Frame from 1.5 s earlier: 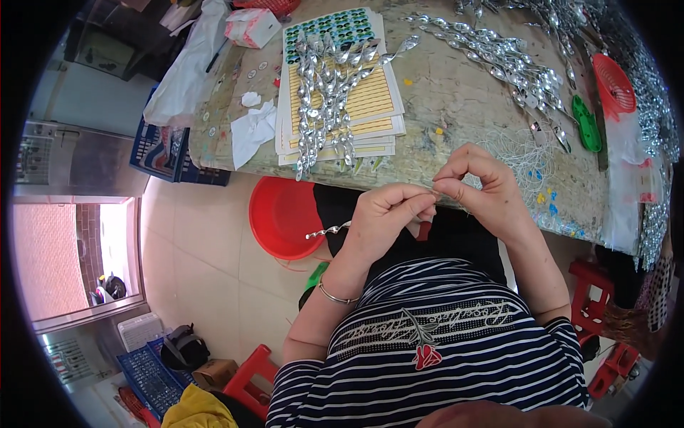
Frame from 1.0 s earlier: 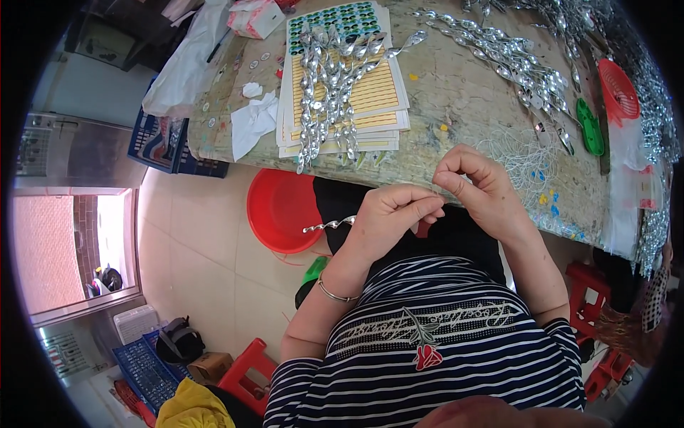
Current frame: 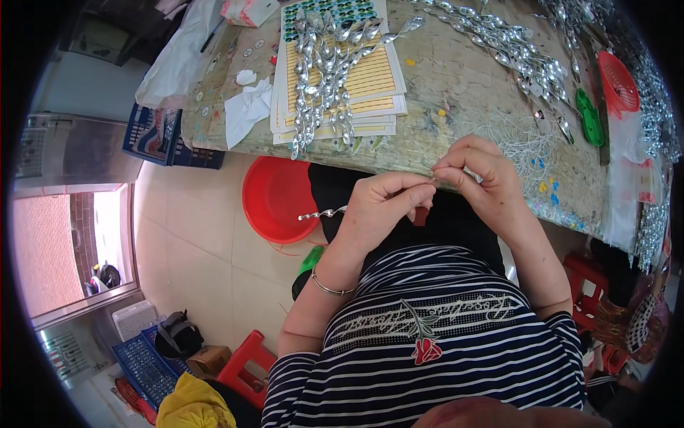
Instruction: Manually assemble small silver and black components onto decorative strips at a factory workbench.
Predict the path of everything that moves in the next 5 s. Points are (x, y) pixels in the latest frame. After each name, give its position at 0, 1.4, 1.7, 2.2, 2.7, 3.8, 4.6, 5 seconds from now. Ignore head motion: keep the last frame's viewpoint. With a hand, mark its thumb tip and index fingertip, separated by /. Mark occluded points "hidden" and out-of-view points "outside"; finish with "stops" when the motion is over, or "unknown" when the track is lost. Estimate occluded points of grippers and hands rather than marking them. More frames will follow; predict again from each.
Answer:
left hand: (427, 193)/(432, 189) (416, 177)/(419, 177) (422, 183)/(423, 186) (420, 184)/(423, 181) (421, 186)/(422, 183) (416, 181)/(421, 178) (417, 185)/(419, 180) (418, 191)/(423, 188)
right hand: (442, 177)/(443, 171) (439, 178)/(442, 174) (437, 174)/(440, 172) (443, 173)/(437, 169) (439, 183)/(439, 173) (435, 178)/(434, 177) (433, 177)/(430, 181) (444, 150)/(441, 162)

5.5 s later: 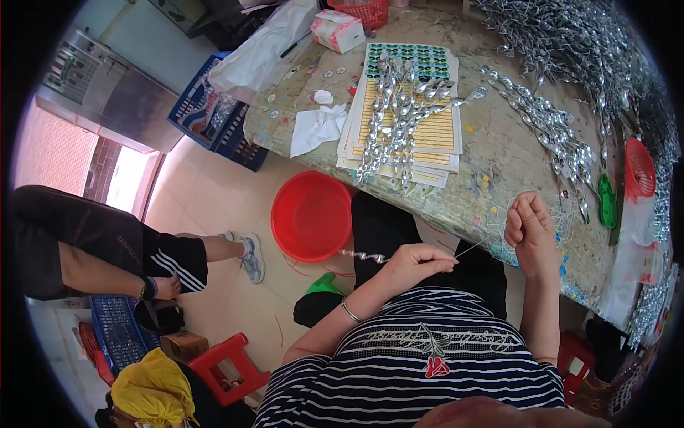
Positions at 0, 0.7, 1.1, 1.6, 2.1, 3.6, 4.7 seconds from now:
twisted silver strip: (379, 258) (391, 234) (411, 117) (419, 114) (393, 106) stops
left hand: (448, 266)/(453, 263) (387, 249)/(385, 247) (410, 129)/(405, 114) (419, 125)/(410, 115) (381, 122)/(373, 111) (438, 191)/(445, 184) (445, 210)/(451, 206)
right hand: (524, 198)/(518, 206) (534, 196)/(522, 195) (509, 225)/(499, 223) (507, 225)/(499, 221) (498, 227)/(490, 223) (606, 173)/(607, 167) (638, 180)/(640, 170)

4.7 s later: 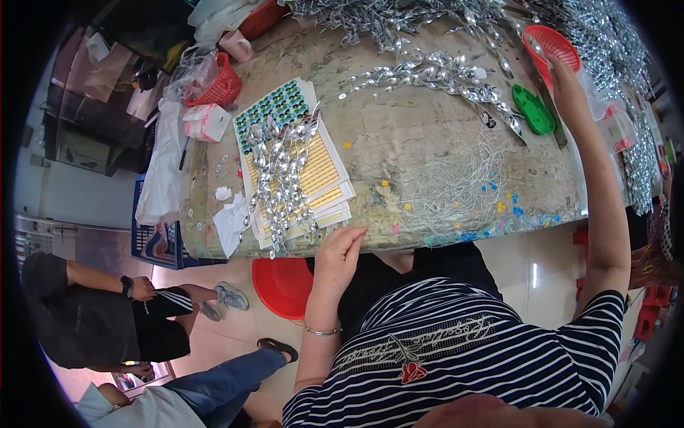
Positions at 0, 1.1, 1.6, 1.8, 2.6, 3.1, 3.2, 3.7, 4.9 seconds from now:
twisted silver strip: (543, 56) (382, 255) (363, 252) (361, 249) (371, 239) (347, 249) (353, 249) stops
thin white string: hidden (412, 203) (406, 202) (412, 202) (398, 216) (411, 216) (393, 230) (386, 239) (382, 214)
left hand: (359, 238)/(363, 231) (381, 262)/(386, 255) (374, 255)/(378, 246) (373, 249)/(376, 236) (397, 236)/(400, 227) (370, 246)/(371, 244) (375, 244)/(376, 243) (379, 243)/(381, 244) (371, 246)/(366, 223)
right hand: (551, 69)/(547, 56) (422, 223)/(423, 211) (415, 209)/(418, 205) (425, 188)/(426, 192) (404, 217)/(406, 214) (451, 178)/(450, 171) (440, 189)/(438, 175) (397, 239)/(395, 234) (396, 218)/(399, 218)

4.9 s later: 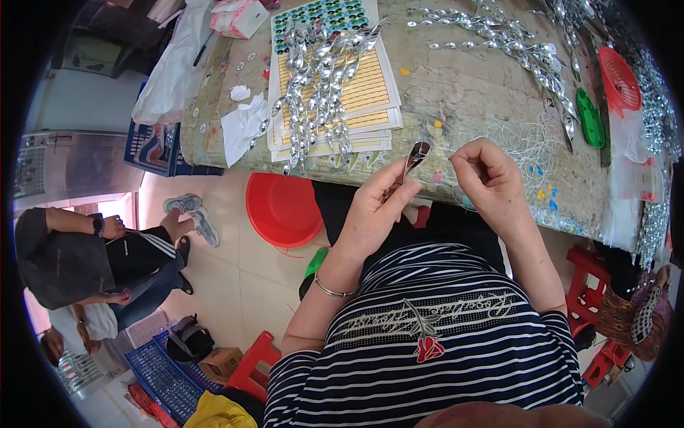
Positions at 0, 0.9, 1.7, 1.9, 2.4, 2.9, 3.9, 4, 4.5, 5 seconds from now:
twisted silver strip: (393, 187) (399, 197) (410, 198) (410, 197) (412, 200) (331, 248) (318, 243) (327, 236) stops
thin white string: (438, 156) (434, 163) (429, 174) (434, 173) (426, 183) (417, 189) (420, 185) (418, 187) (424, 188) (420, 192)
left hand: (415, 188)/(412, 160) (422, 203)/(419, 162) (418, 213)/(425, 180) (417, 215)/(424, 180) (415, 219)/(421, 187) (418, 206)/(423, 196) (395, 193)/(403, 184) (408, 196)/(416, 191) (410, 203)/(419, 201) (412, 207)/(421, 205)
right hand: (455, 165)/(458, 167) (443, 170)/(445, 169) (437, 172)/(436, 173) (440, 169)/(435, 169) (432, 183)/(432, 180) (420, 197)/(416, 195) (442, 187)/(443, 188) (432, 191)/(430, 190) (434, 179)/(432, 180) (432, 168)/(422, 172)

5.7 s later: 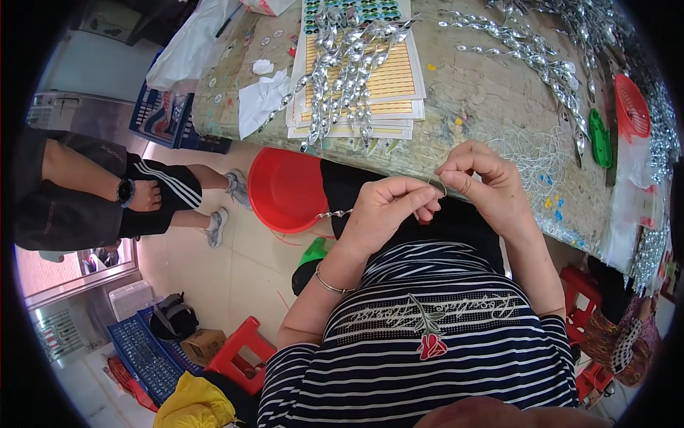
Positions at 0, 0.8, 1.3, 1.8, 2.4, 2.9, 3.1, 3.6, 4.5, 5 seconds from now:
thin white string: (439, 185) (442, 180) (438, 172) (425, 172) (432, 175) (431, 177) (430, 171) (431, 167) (427, 177) (425, 178)
left hand: (427, 194)/(436, 195) (426, 199)/(436, 193) (412, 185)/(415, 178) (419, 182)/(424, 177) (419, 177)/(424, 177) (426, 184)/(428, 188) (422, 181)/(423, 181) stops
right hand: (448, 179)/(445, 174) (452, 172)/(451, 172) (467, 166)/(467, 170) (438, 192)/(436, 185) (442, 182)/(445, 176) (437, 173)/(432, 176) (449, 165)/(442, 165) (447, 178)/(446, 168) (438, 186)/(438, 182) (435, 183)/(439, 180)

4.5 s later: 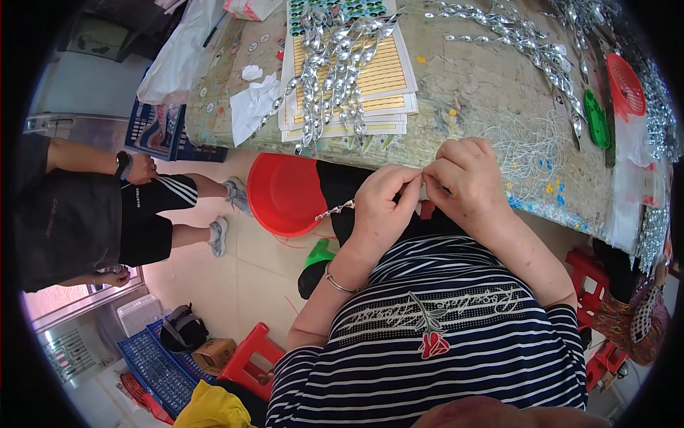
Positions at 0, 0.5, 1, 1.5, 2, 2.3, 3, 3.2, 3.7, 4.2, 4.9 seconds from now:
twisted silver strip: (346, 205) (342, 207) (339, 208) (338, 220) (334, 215) (337, 216) (338, 218) (337, 219) (339, 220) (337, 224) (336, 232)
thin white string: (423, 171) (422, 172) (430, 175) (447, 175) (412, 170) (417, 164) (423, 173) (424, 173) (424, 176) stops
left hand: (416, 181)/(417, 176) (414, 178)/(419, 175) (416, 187)/(422, 183) (410, 206)/(415, 205) (403, 176)/(408, 170) (408, 182)/(413, 175) (410, 194)/(416, 189) (409, 197)/(416, 192) (413, 198)/(419, 194) (409, 202)/(415, 197) (413, 199)/(420, 186)
right hand: (435, 179)/(435, 175) (432, 177)/(436, 173) (448, 139)/(444, 144) (485, 105)/(479, 109) (425, 177)/(415, 163) (418, 183)/(406, 169) (434, 157)/(426, 161) (436, 153)/(429, 160) (434, 158)/(423, 164) (431, 165)/(424, 160) (430, 170)/(413, 178)

